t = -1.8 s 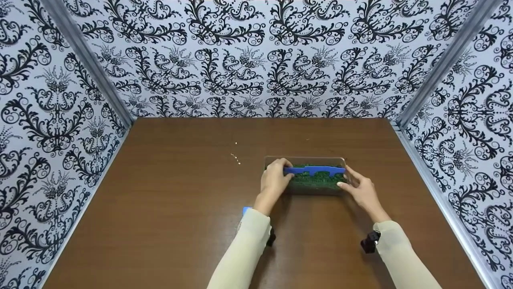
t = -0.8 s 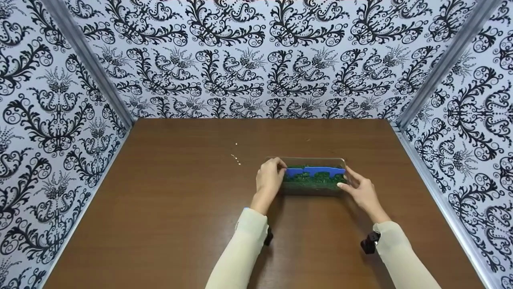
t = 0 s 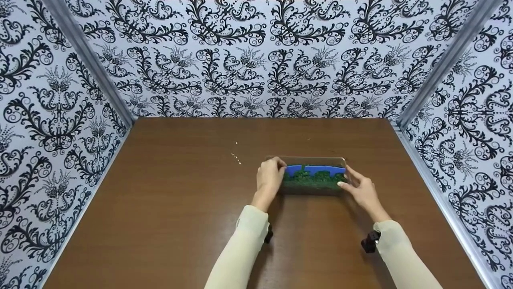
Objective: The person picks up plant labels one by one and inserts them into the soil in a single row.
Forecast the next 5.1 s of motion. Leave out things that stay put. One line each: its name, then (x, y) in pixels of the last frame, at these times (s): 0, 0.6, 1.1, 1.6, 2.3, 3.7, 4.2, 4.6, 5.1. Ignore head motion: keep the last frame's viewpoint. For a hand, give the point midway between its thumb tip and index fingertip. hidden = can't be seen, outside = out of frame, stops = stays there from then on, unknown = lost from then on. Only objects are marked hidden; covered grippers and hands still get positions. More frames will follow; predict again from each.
left hand: (288, 169) (290, 169) (288, 168) (286, 168) (284, 169) (279, 176) (273, 180) (270, 184) (268, 186)

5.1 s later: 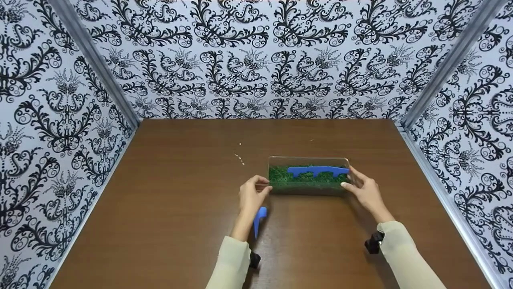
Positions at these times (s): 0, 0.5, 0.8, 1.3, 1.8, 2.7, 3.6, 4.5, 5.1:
left hand: (271, 187) (269, 191) (267, 196) (260, 203) (256, 214) (256, 220) (255, 224) (262, 222) (260, 213)

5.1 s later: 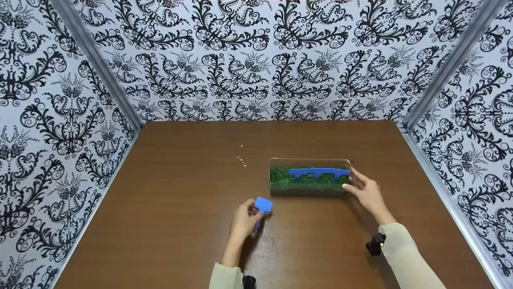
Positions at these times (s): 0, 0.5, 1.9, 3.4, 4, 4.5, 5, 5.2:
blue T-shaped plant label: (263, 206) (263, 199) (264, 179) (278, 167) (283, 168) (285, 169) stops
left hand: (262, 214) (262, 208) (264, 187) (278, 171) stops

